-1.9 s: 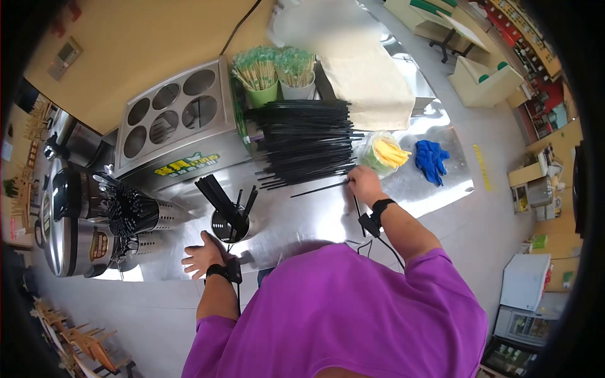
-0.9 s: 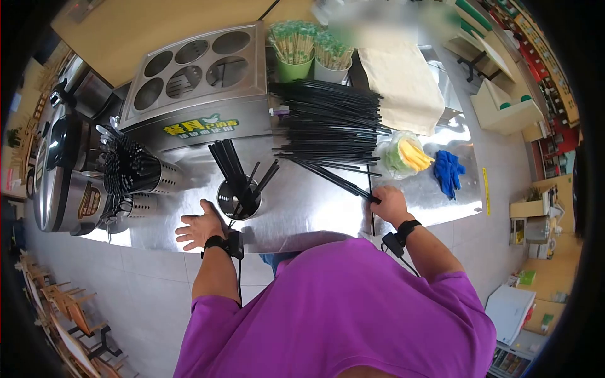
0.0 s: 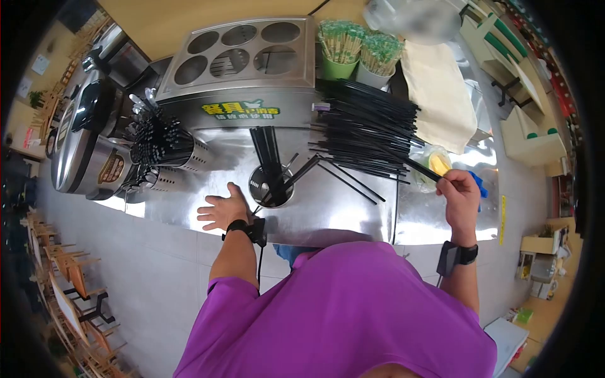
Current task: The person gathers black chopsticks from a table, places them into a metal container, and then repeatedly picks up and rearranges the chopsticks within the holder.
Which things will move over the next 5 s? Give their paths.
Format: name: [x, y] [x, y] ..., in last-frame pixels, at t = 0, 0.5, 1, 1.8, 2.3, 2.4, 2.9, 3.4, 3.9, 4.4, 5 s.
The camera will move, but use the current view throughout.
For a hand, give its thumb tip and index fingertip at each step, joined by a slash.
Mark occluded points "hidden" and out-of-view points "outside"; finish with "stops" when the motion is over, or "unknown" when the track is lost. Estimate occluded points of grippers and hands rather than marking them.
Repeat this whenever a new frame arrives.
small bunch of black chopsticks: [414, 165] [365, 183] [368, 183] [332, 160] [282, 164] [281, 166] [288, 160] [288, 160] [288, 160] hidden hidden
pair of black chopsticks: [352, 182] [352, 182] [352, 182] [352, 182] [352, 182] [352, 182] [352, 182] [352, 182] [344, 181] [354, 196] [363, 153]
right hand: [442, 181]/[446, 176] [396, 189]/[398, 189] [401, 184]/[402, 184] [379, 159]/[383, 154] [275, 152]/[281, 141] [278, 158]/[281, 149] [288, 135]/[280, 130] [292, 141]/[281, 123] [367, 207]/[373, 200] [380, 220]/[382, 210] [393, 189]/[400, 175]

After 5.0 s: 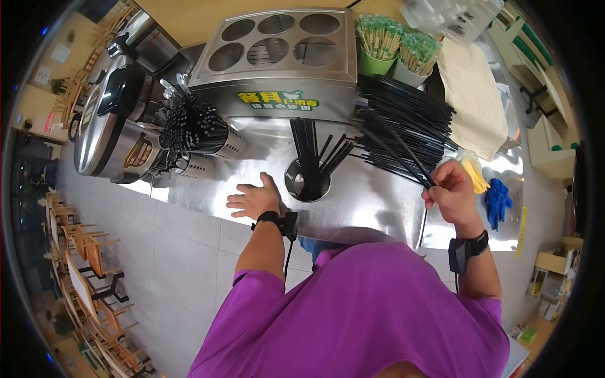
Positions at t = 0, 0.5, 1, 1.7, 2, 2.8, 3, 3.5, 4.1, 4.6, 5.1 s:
pair of black chopsticks: [402, 153] [332, 175] [343, 177] [343, 177] [343, 177] [343, 177] [343, 177] [343, 177] hidden hidden hidden
few black chopsticks: hidden hidden [391, 170] [390, 174] [406, 150] [322, 170] [328, 152] [328, 152] hidden hidden hidden
few black chopsticks: hidden hidden hidden hidden hidden hidden hidden [394, 173] [389, 175] [426, 149] [312, 172]
right hand: [429, 193]/[438, 179] [356, 176]/[349, 164] [422, 191]/[427, 178] [421, 193]/[420, 187] [423, 183]/[422, 175] [334, 164]/[328, 156] [399, 136]/[400, 121] [414, 194]/[417, 183] [414, 187]/[419, 181] [429, 166]/[428, 158] [351, 160]/[343, 156]

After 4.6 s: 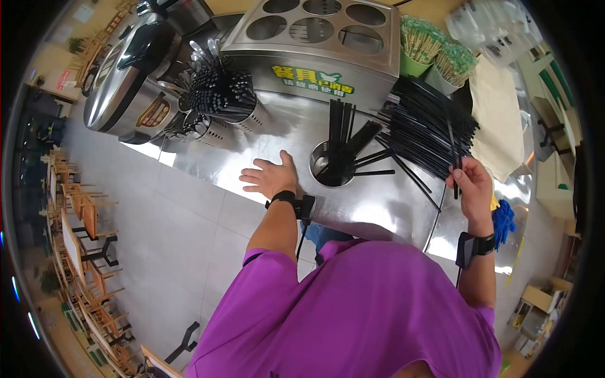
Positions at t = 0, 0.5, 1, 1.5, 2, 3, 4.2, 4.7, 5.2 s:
few black chopsticks: [455, 156] [346, 156] [346, 159] hidden hidden hidden hidden hidden hidden
few black chopsticks: [414, 178] [411, 174] [409, 171] [407, 168] [406, 167] [412, 190] hidden hidden hidden
thick bundle of black chopsticks: [342, 142] [342, 142] [342, 142] [342, 142] [342, 142] [342, 142] [362, 155] [347, 155] [334, 158]
left hand: [282, 153]/[253, 164] [282, 155]/[253, 164] [282, 155]/[253, 164] [282, 154]/[257, 167] [283, 153]/[259, 167] [293, 161]/[285, 150] [374, 173]/[375, 153] [367, 167]/[364, 152] [365, 172]/[362, 157]
right hand: [454, 173]/[455, 165] [387, 151]/[380, 146] [377, 156]/[376, 154] [424, 197]/[434, 176] [427, 192]/[432, 190] [436, 200]/[437, 195] [344, 175]/[364, 140] [391, 176]/[416, 141] [430, 194]/[445, 165]

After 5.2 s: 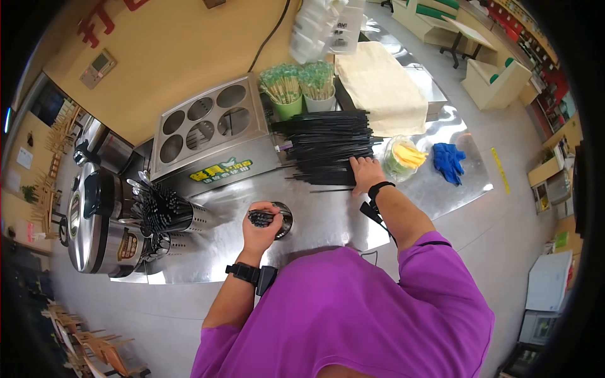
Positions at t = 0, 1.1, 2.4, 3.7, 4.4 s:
thick bundle of black chopsticks: [261, 218] [264, 214] [266, 197] stops
handful of black chopsticks: [326, 177] [324, 199] [339, 215] [333, 223] [339, 224]
left hand: [281, 215]/[272, 207] [282, 211]/[273, 203] [281, 206]/[263, 189] [350, 245]/[356, 243] [356, 239]/[360, 236]
right hand: [357, 193]/[355, 164] [354, 207]/[354, 193] [354, 245]/[366, 233] [356, 261]/[364, 247] [366, 253]/[366, 247]

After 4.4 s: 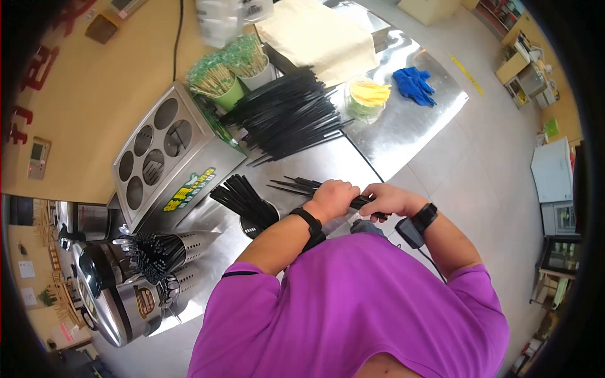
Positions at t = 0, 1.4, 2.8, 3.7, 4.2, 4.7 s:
handful of black chopsticks: [326, 193] [235, 206] [263, 222] [224, 223] hidden hidden
left hand: [350, 200]/[352, 196] [277, 207]/[261, 196] [292, 246]/[266, 236] [234, 210]/[225, 216] [256, 218]/[215, 198] [262, 206]/[229, 202]
right hand: [365, 214]/[363, 206] [300, 174]/[268, 217] [295, 243]/[287, 231] [272, 220]/[270, 194] [236, 209]/[223, 181] [240, 232]/[223, 196]

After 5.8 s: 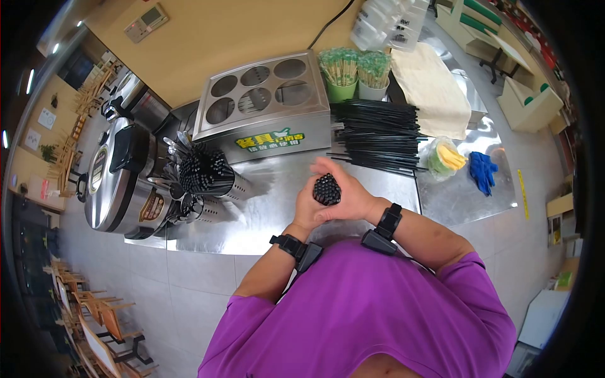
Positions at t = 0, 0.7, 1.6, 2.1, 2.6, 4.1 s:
thick bundle of black chopsticks: [327, 190] [341, 186] [345, 186] [391, 186] [429, 187] [416, 182]
left hand: [342, 201]/[326, 177] [352, 199]/[339, 176] [348, 193]/[337, 172] [371, 185]/[364, 170] [396, 187]/[392, 174] [386, 188]/[384, 176]
right hand: [319, 220]/[318, 158] [334, 218]/[336, 149] [325, 190]/[331, 175] [349, 184]/[353, 176] [377, 189]/[379, 176] [371, 178]/[375, 176]

